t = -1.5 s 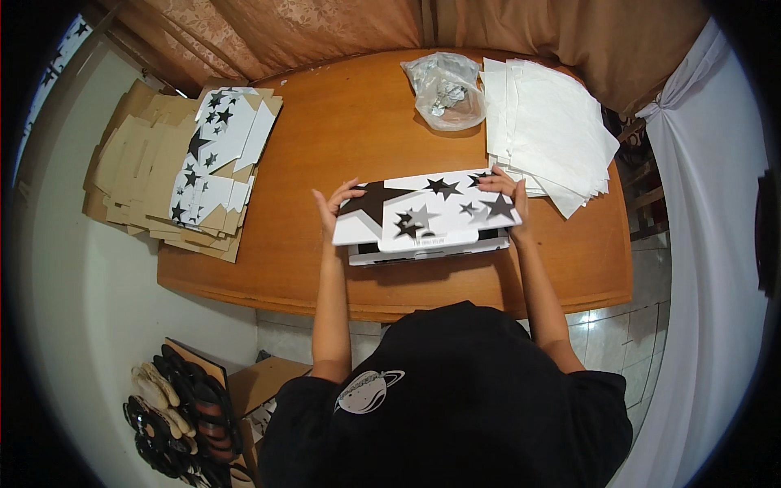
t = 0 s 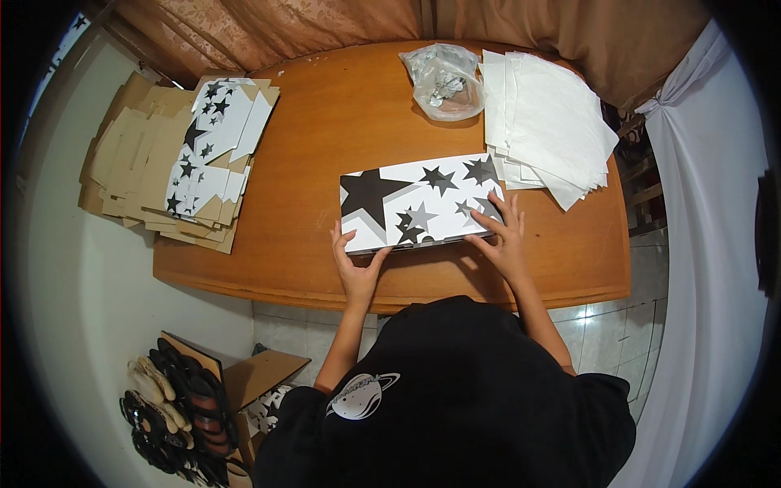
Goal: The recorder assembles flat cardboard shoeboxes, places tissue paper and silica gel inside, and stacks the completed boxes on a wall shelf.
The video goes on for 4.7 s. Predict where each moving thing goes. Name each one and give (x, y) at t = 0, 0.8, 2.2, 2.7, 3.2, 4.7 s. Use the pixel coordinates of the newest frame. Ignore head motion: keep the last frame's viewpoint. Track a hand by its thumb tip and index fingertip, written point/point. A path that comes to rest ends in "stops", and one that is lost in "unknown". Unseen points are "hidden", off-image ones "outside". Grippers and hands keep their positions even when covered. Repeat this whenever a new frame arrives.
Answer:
star-patterned shoebox: (422, 204) (424, 204) (422, 205) (423, 202) (423, 204) (400, 215)
left hand: (386, 250)/(354, 233) (413, 256)/(408, 244) (416, 252)/(411, 246) (400, 242)/(403, 222) (398, 203)/(391, 171) (422, 266)/(411, 135)
right hand: (468, 242)/(473, 217) (445, 247)/(439, 227) (431, 248)/(430, 234) (434, 244)/(433, 234) (422, 212)/(410, 190) (467, 184)/(432, 147)

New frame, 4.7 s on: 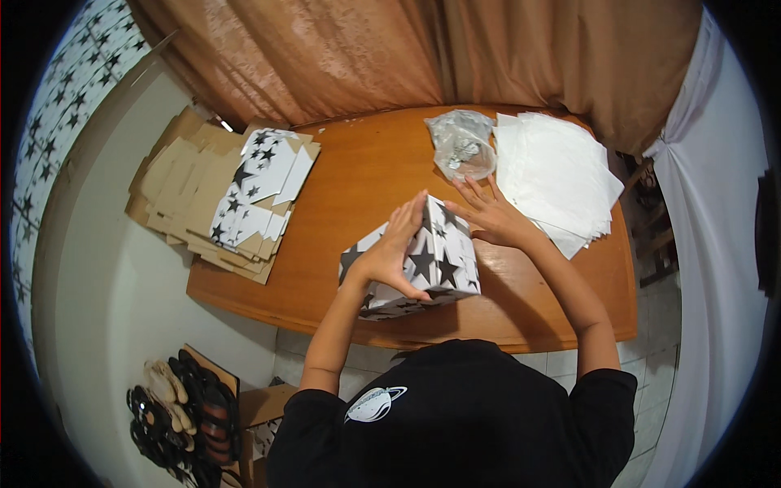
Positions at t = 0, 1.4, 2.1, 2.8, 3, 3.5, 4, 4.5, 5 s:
star-patterned shoebox: (412, 259) (87, 430) hidden hidden hidden hidden hidden hidden hidden
right hand: (474, 236)/(442, 204) (128, 392)/(104, 405) unknown

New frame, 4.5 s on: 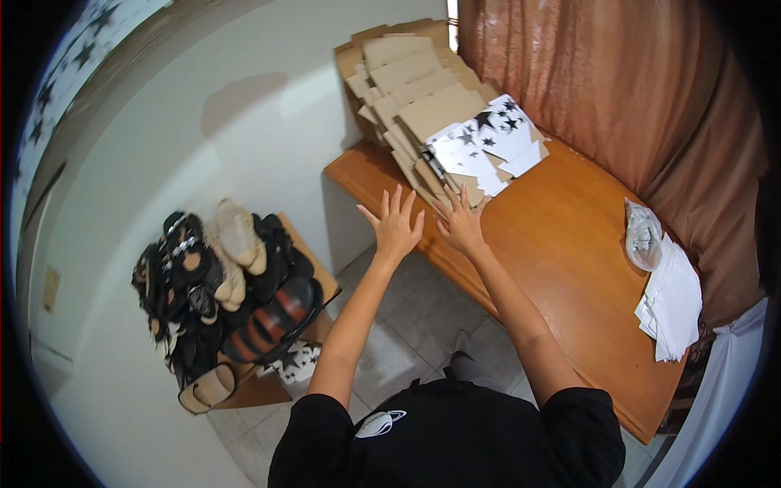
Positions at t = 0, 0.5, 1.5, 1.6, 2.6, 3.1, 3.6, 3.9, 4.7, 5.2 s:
star-patterned shoebox: (473, 140) (476, 134) (539, 202) (540, 201) (601, 269) (608, 283) (616, 276) stops
left hand: (419, 213)/(410, 191) (446, 161)/(430, 139) (521, 239)/(520, 222) (523, 240)/(521, 222) (565, 283)/(534, 260) (563, 259)/(570, 237) (559, 267)/(571, 247) (544, 262)/(571, 252) (561, 269)/(569, 250) (544, 259)/(569, 251)
right hand: (437, 220)/(432, 200) (469, 200)/(469, 186) (524, 249)/(539, 234) (527, 250)/(537, 233) (599, 322)/(601, 314) (612, 324)/(624, 310) (624, 323)/(637, 300) (627, 332)/(637, 305) stops

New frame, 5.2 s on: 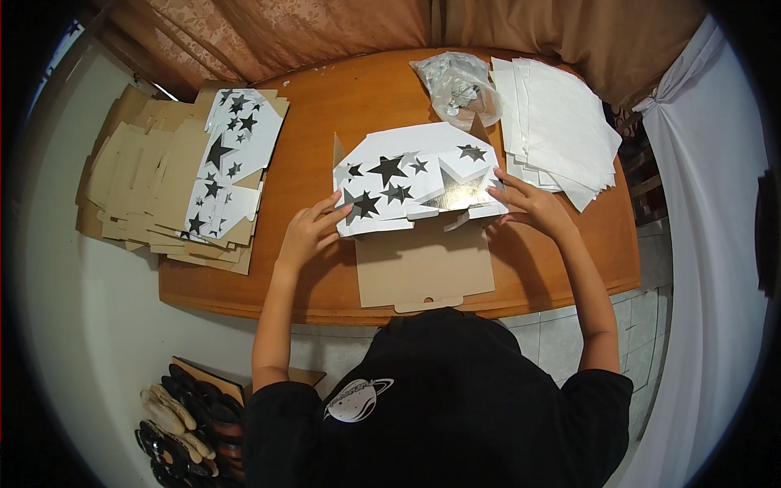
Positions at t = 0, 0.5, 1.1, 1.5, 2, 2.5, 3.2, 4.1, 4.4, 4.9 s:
star-patterned shoebox: (420, 198) (419, 197) (419, 193) (415, 188) (406, 201) (414, 207) (410, 215) (408, 216) (399, 217) (405, 224)
left hand: (336, 236)/(349, 209) (338, 233)/(347, 206) (352, 219)/(348, 198) (337, 228)/(338, 214) (353, 261)/(327, 249) (340, 245)/(338, 237) (340, 258)/(348, 254) (365, 268)/(336, 241) (363, 264)/(317, 236) (364, 265)/(304, 251)
right hand: (505, 220)/(492, 191) (500, 213)/(490, 189) (498, 200)/(490, 183) (486, 217)/(490, 197) (480, 240)/(494, 210) (491, 231)/(496, 221) (484, 234)/(483, 225) (477, 220)/(528, 168) (428, 165)/(442, 123) (461, 215)/(457, 199)

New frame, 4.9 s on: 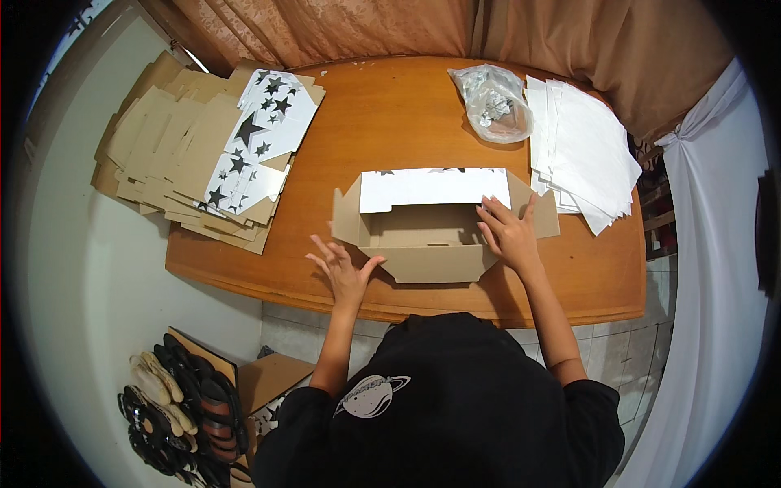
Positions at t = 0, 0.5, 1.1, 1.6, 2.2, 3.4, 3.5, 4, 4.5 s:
star-patterned shoebox: (430, 224) (437, 225) (436, 223) (438, 219) (438, 222) (438, 211) stops
left hand: (382, 260)/(327, 238) (381, 256)/(376, 229) (452, 258)/(451, 204) (458, 262)/(454, 207) (436, 262)/(430, 210) (407, 249)/(393, 227) (407, 251)/(394, 228) (397, 204)/(376, 179) (420, 202)/(408, 176)
right hand: (485, 223)/(482, 207) (490, 231)/(485, 214) (491, 254)/(522, 223) (467, 258)/(477, 225) (475, 269)/(481, 235) (475, 244)/(485, 221) (475, 244)/(485, 222) (468, 222)/(476, 203) (441, 212)/(439, 184)

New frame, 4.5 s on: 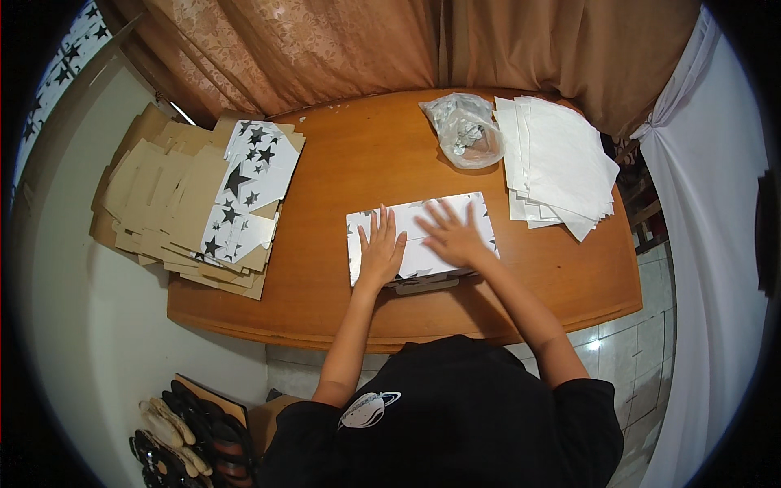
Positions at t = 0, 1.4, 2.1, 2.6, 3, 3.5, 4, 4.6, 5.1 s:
star-patterned shoebox: (421, 240) (457, 208) (446, 242) (448, 233) stops
white tissue paper sheet: (565, 159) (565, 159) (565, 159) (565, 159) (568, 161) (559, 179) (492, 220) (442, 233) (441, 232)
left hand: (404, 235)/(390, 212) (413, 247)/(390, 183) (405, 219)/(389, 207) (526, 222)/(527, 199) (525, 225)/(521, 206) (529, 211)/(519, 184) (447, 219)/(451, 189) (402, 249)/(394, 222) (407, 247)/(401, 220)
right hand: (425, 243)/(421, 216) (478, 271)/(487, 231) (461, 293)/(463, 288) (536, 218)/(538, 205) (545, 203)/(544, 193) (555, 201)/(558, 196) (468, 293)/(463, 284) (490, 243)/(487, 232) (483, 239)/(479, 217)

